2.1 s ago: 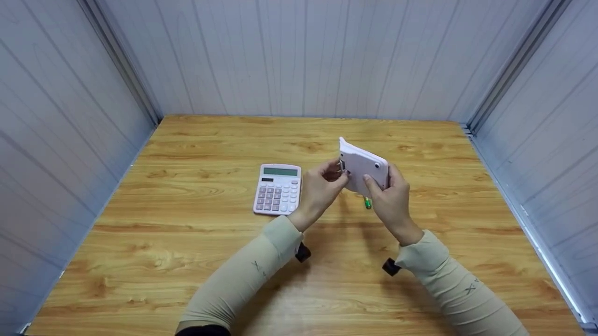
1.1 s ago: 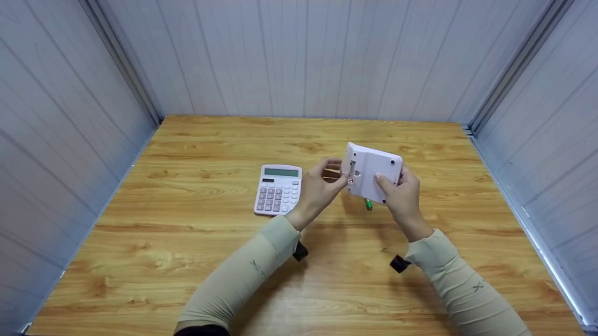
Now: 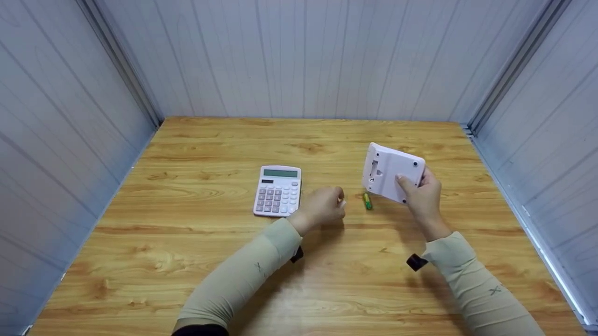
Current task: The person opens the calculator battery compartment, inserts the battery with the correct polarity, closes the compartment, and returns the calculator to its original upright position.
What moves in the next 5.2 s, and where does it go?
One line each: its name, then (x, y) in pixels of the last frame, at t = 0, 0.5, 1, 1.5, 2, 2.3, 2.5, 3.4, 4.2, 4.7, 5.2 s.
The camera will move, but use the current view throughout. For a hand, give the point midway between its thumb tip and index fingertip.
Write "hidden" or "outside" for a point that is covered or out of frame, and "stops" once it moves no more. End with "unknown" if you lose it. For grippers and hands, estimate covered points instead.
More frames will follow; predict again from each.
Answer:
pink desktop calculator: (393, 174) (400, 171) (408, 167) (417, 164) (422, 163) (422, 163) (422, 165) (423, 166) (419, 165) (413, 165) (405, 166)
green and gold battery: (367, 201) (367, 201) (367, 201) (367, 201) (367, 201) (367, 201) (367, 199) (368, 191) (360, 175) (353, 176) (349, 174)
small pink battery cover: (343, 203) (342, 210) hidden hidden hidden hidden hidden hidden (334, 214) stops
left hand: (338, 203) (336, 211) (335, 212) (353, 197) (360, 197) (364, 201) (366, 201) (364, 194) (360, 178) (353, 177) (348, 176)
right hand: (399, 169) (407, 167) (414, 163) (422, 160) (428, 159) (428, 160) (429, 161) (427, 163) (425, 161) (421, 161) (411, 162)

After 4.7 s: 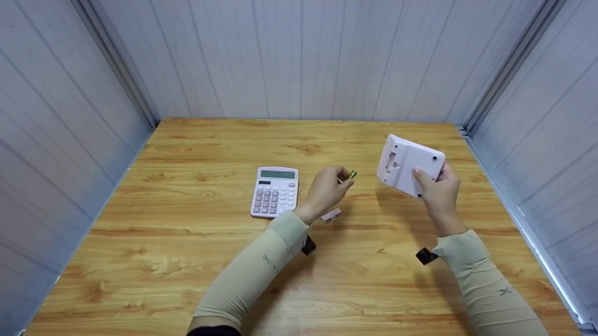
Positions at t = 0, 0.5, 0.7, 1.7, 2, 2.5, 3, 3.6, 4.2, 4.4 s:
pink desktop calculator: (410, 166) (402, 167) (399, 167) (392, 168) (389, 169) (383, 170) (377, 171) (379, 170) (374, 174) (372, 174)
right hand: (417, 161) (407, 162) (405, 162) (397, 164) (394, 164) (387, 166) (382, 166) stops

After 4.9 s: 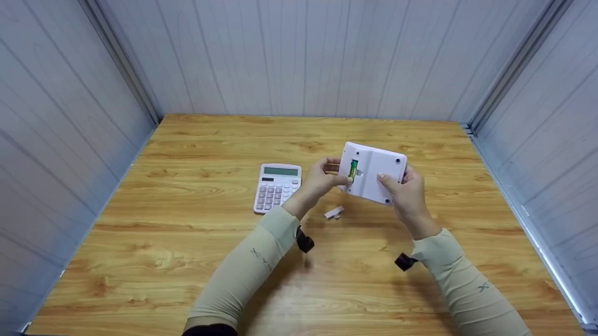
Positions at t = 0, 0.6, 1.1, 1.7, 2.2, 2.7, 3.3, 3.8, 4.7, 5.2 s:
pink desktop calculator: (372, 174) (380, 174) (384, 173) (386, 175) (385, 175) (384, 175) (383, 176) (380, 176) stops
green and gold battery: (352, 170) (360, 171) (365, 170) (366, 172) (365, 173) (366, 173) (363, 174) (361, 175) (358, 171) hidden
small pink battery cover: (334, 213) (334, 213) (334, 213) (338, 211) (340, 209) (338, 201) (340, 183) (347, 173) (355, 174) (357, 171)
left hand: (345, 170) (342, 178) (338, 197) (336, 212) (331, 213) (334, 207) (340, 186) (349, 174) (356, 173) (359, 175)
right hand: (379, 167) (387, 166) (392, 167) (393, 168) (392, 169) (392, 170) (390, 170) (387, 171) (382, 171) (381, 171)

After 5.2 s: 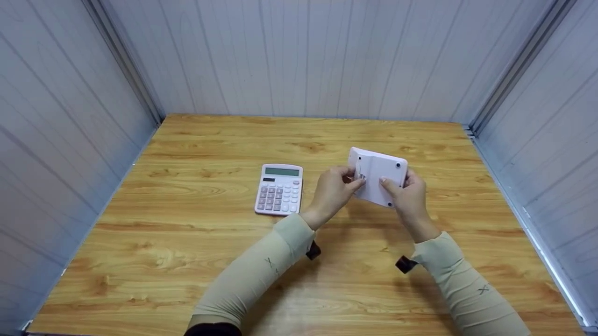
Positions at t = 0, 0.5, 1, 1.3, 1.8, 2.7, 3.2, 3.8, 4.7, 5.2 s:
pink desktop calculator: (377, 177) (375, 178) (372, 179) (373, 177) (369, 174) (363, 176) (358, 179) (352, 180) stops
left hand: (360, 176) (349, 166) (348, 169) (347, 167) (337, 162) (338, 159) (335, 160) stops
right hand: (382, 172) (381, 172) (378, 173) (378, 172) (372, 175) (355, 188) (350, 193) (357, 178) (371, 171) (368, 173)

